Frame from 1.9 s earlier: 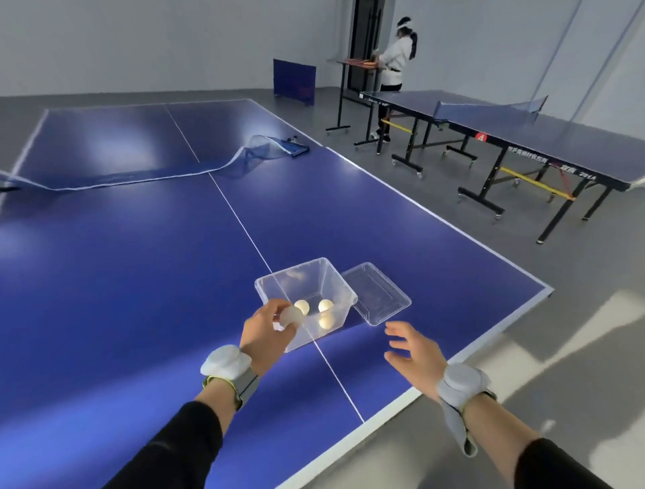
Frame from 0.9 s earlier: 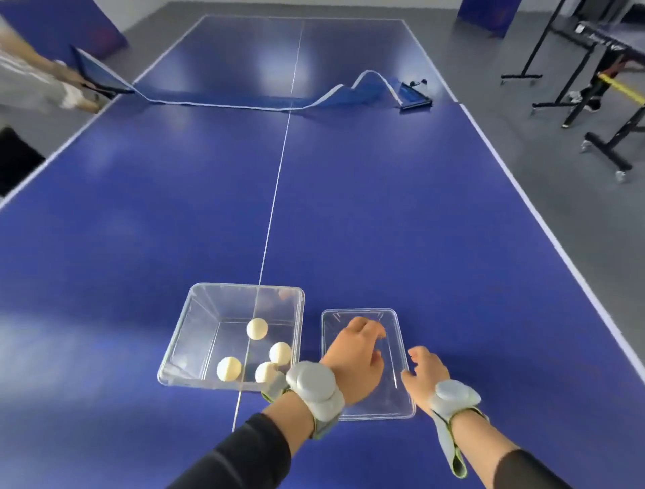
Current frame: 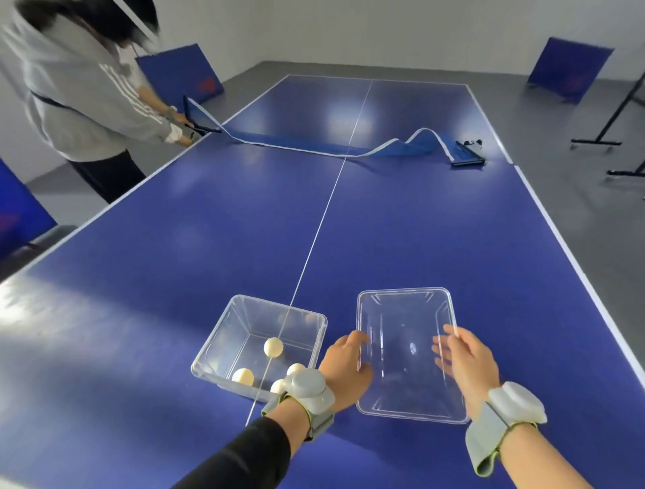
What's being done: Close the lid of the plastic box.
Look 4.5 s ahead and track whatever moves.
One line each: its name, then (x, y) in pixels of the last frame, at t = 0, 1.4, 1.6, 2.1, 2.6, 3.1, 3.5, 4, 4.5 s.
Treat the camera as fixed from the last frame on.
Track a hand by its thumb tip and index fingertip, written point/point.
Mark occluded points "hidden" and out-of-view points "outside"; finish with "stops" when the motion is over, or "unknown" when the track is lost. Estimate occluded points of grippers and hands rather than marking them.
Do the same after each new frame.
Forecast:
clear plastic lid: (409, 353) (251, 297) (253, 299) (266, 332) (269, 343) stops
left hand: (361, 358)/(365, 332) (205, 285)/(218, 282) (200, 290)/(213, 289) (208, 322)/(226, 299) (223, 309)/(235, 288) (223, 309)/(236, 288) (223, 310)/(235, 288) (224, 313)/(236, 287) (220, 315)/(236, 288)
right hand: (452, 337)/(441, 326) (283, 326)/(282, 300) (312, 324)/(304, 302) (316, 315)/(322, 311) (321, 328)/(331, 307) (317, 328)/(327, 307) (317, 334)/(325, 305) (317, 341)/(323, 302) (318, 340)/(331, 309)

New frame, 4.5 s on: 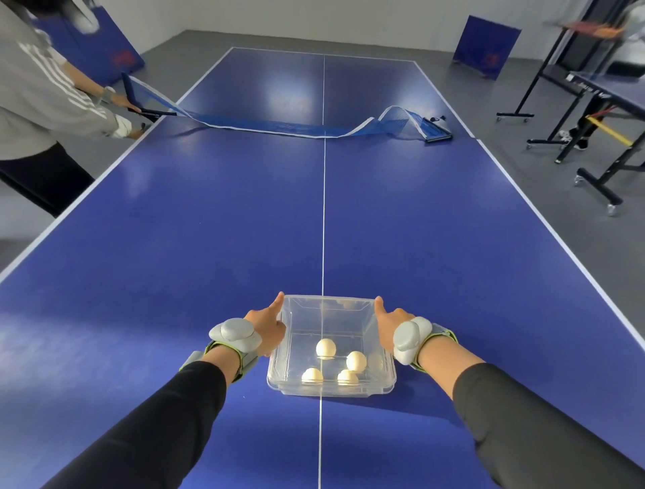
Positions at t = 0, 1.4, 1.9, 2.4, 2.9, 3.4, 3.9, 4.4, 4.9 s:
clear plastic box: (332, 351) (334, 365) (334, 365) (335, 361) stops
left hand: (277, 319)/(282, 287) (274, 387)/(275, 350) (274, 382)/(278, 323) (271, 370)/(289, 328) (276, 376)/(290, 336) (281, 384)/(289, 339) (282, 382)/(291, 337) (283, 387)/(289, 319) (286, 387)/(293, 332)
right hand: (384, 327)/(384, 294) (401, 388)/(393, 367) (396, 387)/(389, 366) (399, 392)/(394, 369) (399, 385)/(395, 369) (398, 382)/(397, 367) (394, 388)/(395, 364) (395, 389)/(397, 365) (390, 385)/(398, 365)

